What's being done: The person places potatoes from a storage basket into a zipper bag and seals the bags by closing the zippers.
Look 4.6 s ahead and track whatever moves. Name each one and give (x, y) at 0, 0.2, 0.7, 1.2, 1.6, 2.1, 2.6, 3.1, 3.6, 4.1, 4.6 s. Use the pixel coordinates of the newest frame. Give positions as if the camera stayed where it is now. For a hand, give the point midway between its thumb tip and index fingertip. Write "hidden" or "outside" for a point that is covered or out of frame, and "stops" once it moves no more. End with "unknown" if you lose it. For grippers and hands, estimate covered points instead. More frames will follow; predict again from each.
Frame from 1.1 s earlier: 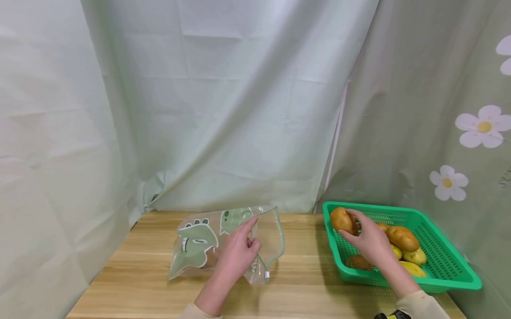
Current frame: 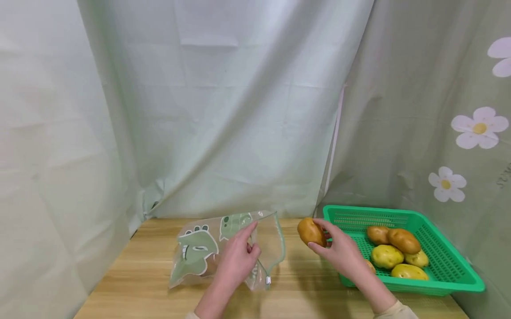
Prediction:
brown potato: (311, 232) (303, 233) (288, 235) (276, 235) (267, 239) hidden hidden hidden hidden hidden hidden
right hand: (303, 233) (294, 234) (278, 235) (266, 235) (260, 234) (268, 234) (295, 229) (316, 228) (331, 230) (343, 236) (346, 246)

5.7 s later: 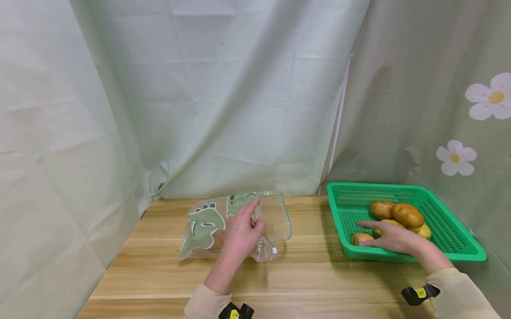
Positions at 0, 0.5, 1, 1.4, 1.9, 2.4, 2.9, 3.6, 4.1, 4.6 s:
small pinkish potato: (363, 239) (363, 239) (363, 238) (363, 234) (362, 222) (359, 210) (348, 204) (327, 204) (310, 205) (290, 210)
right hand: (351, 235) (351, 238) (352, 237) (353, 230) (352, 219) (349, 207) (338, 202) (318, 202) (301, 204) (279, 210)

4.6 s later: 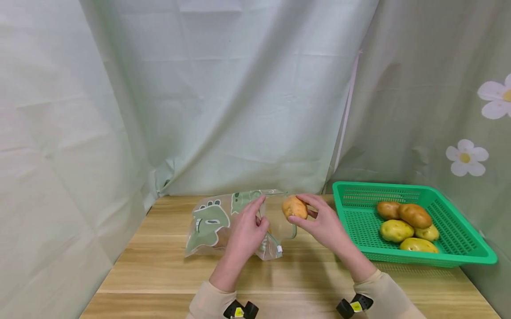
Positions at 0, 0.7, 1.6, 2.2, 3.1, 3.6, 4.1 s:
small pinkish potato: (295, 208) (279, 213) hidden hidden hidden hidden hidden
right hand: (284, 208) (267, 211) (260, 214) (282, 215) (333, 206) (349, 205) (363, 203)

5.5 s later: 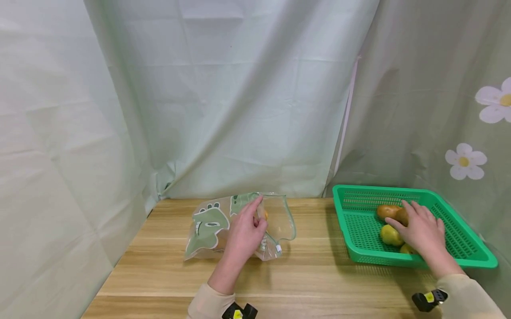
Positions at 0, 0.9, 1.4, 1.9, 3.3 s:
long brown potato: (406, 216) (406, 216) (408, 217) (408, 216) (377, 202)
right hand: (389, 209) (400, 212) (402, 214) (402, 213) (369, 200)

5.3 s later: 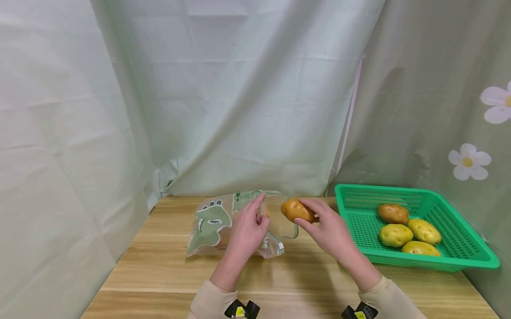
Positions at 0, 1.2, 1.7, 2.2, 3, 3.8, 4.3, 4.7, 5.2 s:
long brown potato: (298, 212) (276, 216) (275, 222) stops
right hand: (288, 212) (265, 215) (277, 216) (303, 213) (350, 210) (370, 208) (373, 206) stops

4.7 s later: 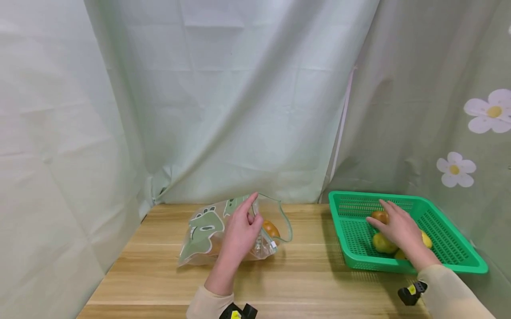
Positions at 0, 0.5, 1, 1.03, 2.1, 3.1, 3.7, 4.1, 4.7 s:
round brown potato: (382, 219) (382, 219) (381, 219) (381, 219) (381, 219) (377, 222) (370, 222) (367, 223) (367, 215)
right hand: (366, 210) (367, 210) (368, 211) (368, 212) (369, 218) (369, 220) (364, 221) (361, 221) (359, 213)

